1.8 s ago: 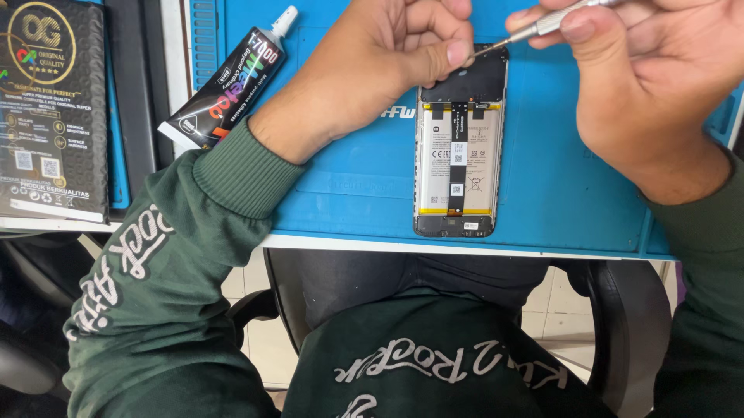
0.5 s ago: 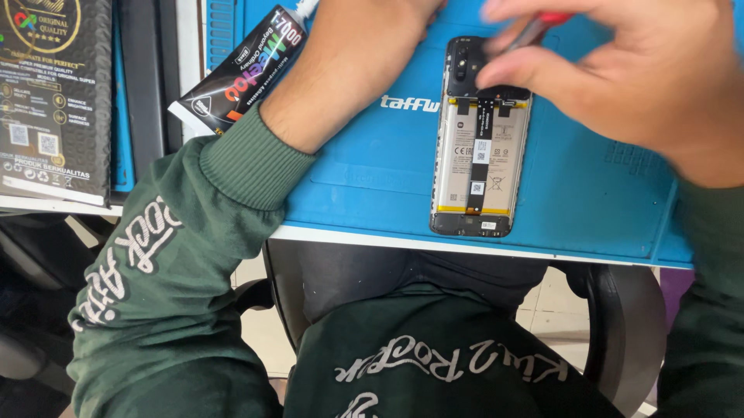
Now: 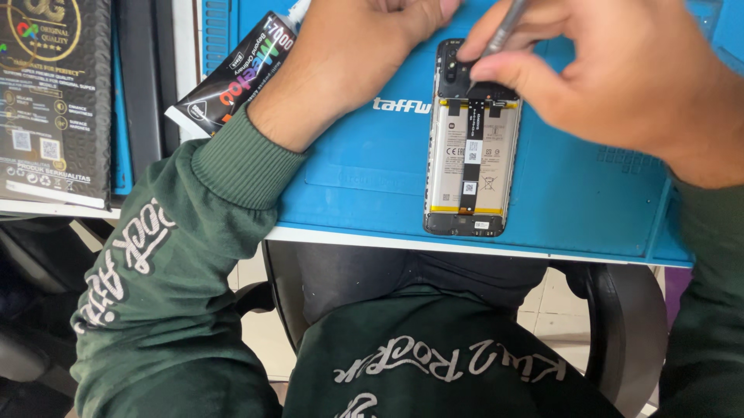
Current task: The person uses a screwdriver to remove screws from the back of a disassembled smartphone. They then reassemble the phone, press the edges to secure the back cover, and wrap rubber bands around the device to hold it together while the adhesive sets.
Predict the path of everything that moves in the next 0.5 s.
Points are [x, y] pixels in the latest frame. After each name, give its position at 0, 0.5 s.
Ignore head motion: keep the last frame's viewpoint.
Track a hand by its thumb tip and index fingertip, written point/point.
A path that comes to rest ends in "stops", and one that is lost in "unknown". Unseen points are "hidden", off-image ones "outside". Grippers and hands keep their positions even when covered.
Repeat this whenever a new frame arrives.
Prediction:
silver precision screwdriver: [503, 31] outside
left hand: outside/[447, 5] outside/[474, 0]
right hand: [491, 57]/[507, 22] [573, 20]/outside

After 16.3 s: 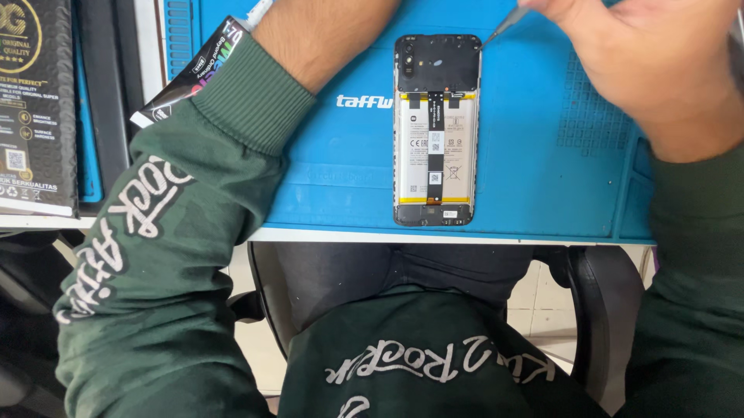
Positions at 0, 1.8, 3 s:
silver precision screwdriver: [513, 17] outside [522, 1]
right hand: [568, 11]/[557, 1] outside outside/[560, 14]

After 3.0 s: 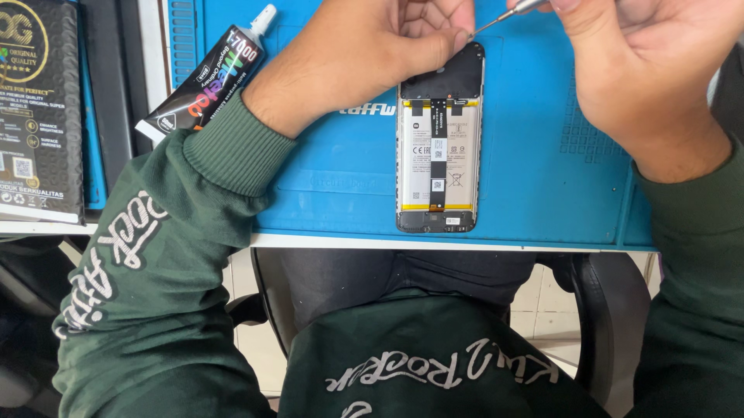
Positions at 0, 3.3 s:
silver precision screwdriver: [523, 7] [530, 43]
left hand: [461, 42]/[465, 39] [436, 23]/[419, 24]
right hand: [562, 2]/[561, 20] [512, 69]/[508, 62]

